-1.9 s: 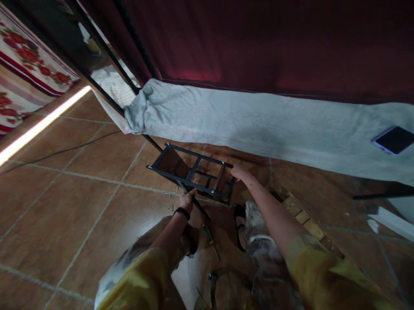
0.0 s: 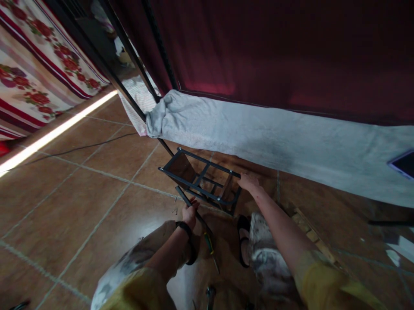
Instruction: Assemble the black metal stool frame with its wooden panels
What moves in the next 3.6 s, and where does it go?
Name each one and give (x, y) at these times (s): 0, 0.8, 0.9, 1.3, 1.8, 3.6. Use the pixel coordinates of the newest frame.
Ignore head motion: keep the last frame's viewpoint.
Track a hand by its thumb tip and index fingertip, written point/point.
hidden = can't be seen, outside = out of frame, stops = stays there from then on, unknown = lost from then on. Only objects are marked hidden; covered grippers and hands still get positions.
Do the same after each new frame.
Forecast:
black metal stool frame with wooden panels: (201, 178) (200, 178) (201, 178) (202, 179) (213, 186) hidden
black metal bar: (193, 210) (213, 180) (213, 178) (218, 180) (183, 194) (178, 195)
left hand: (200, 204)/(196, 200) (216, 162)/(221, 171) (217, 161)/(222, 171) (226, 172)/(226, 178) (197, 188)/(190, 186) (189, 184)/(193, 185)

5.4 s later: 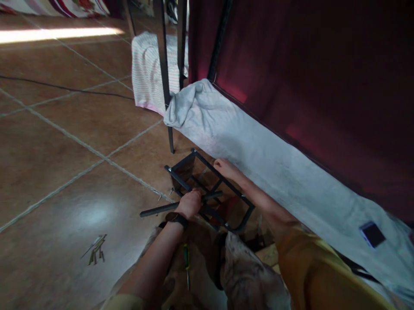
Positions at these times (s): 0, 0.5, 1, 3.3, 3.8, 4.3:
black metal bar: (182, 204) (198, 197) (250, 189) (227, 215) stops
right hand: (214, 164)/(213, 166) (210, 198)/(208, 192) (264, 179)/(259, 179) (241, 232)/(239, 226) (241, 233)/(239, 226) (239, 236)/(236, 228)

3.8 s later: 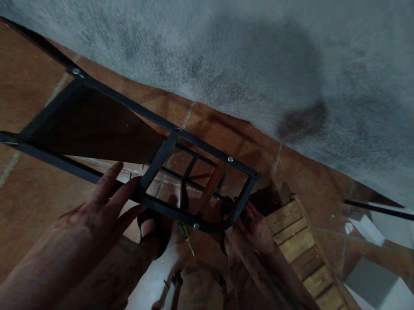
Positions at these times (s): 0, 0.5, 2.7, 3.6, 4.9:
black metal bar: (210, 192) (209, 194) (217, 208) (222, 203) (231, 206)

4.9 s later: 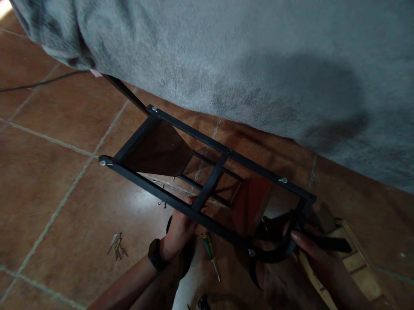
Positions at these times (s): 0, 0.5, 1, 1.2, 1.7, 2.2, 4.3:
black metal stool frame with wooden panels: (210, 185) (209, 185) (207, 183) (205, 183) (208, 183) (219, 189) (210, 185)
black metal bar: (275, 228) (273, 230) (269, 226) (268, 224) (272, 223) (289, 233) (273, 221)
left hand: (203, 213)/(206, 204) (204, 211)/(206, 206) (199, 216)/(205, 213) (197, 217)/(204, 213) (197, 219)/(202, 213) (203, 218)/(209, 204) (202, 216)/(207, 203)

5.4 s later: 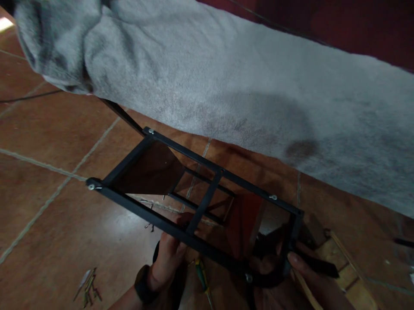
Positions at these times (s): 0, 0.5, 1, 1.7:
black metal stool frame with wooden panels: (204, 204) (207, 206) (205, 206) (196, 200)
left hand: (192, 237)/(197, 234) (187, 248)/(192, 243) unknown
right hand: (286, 253)/(279, 246) (290, 251)/(283, 251) (287, 252)/(280, 252) (279, 266)/(269, 257)

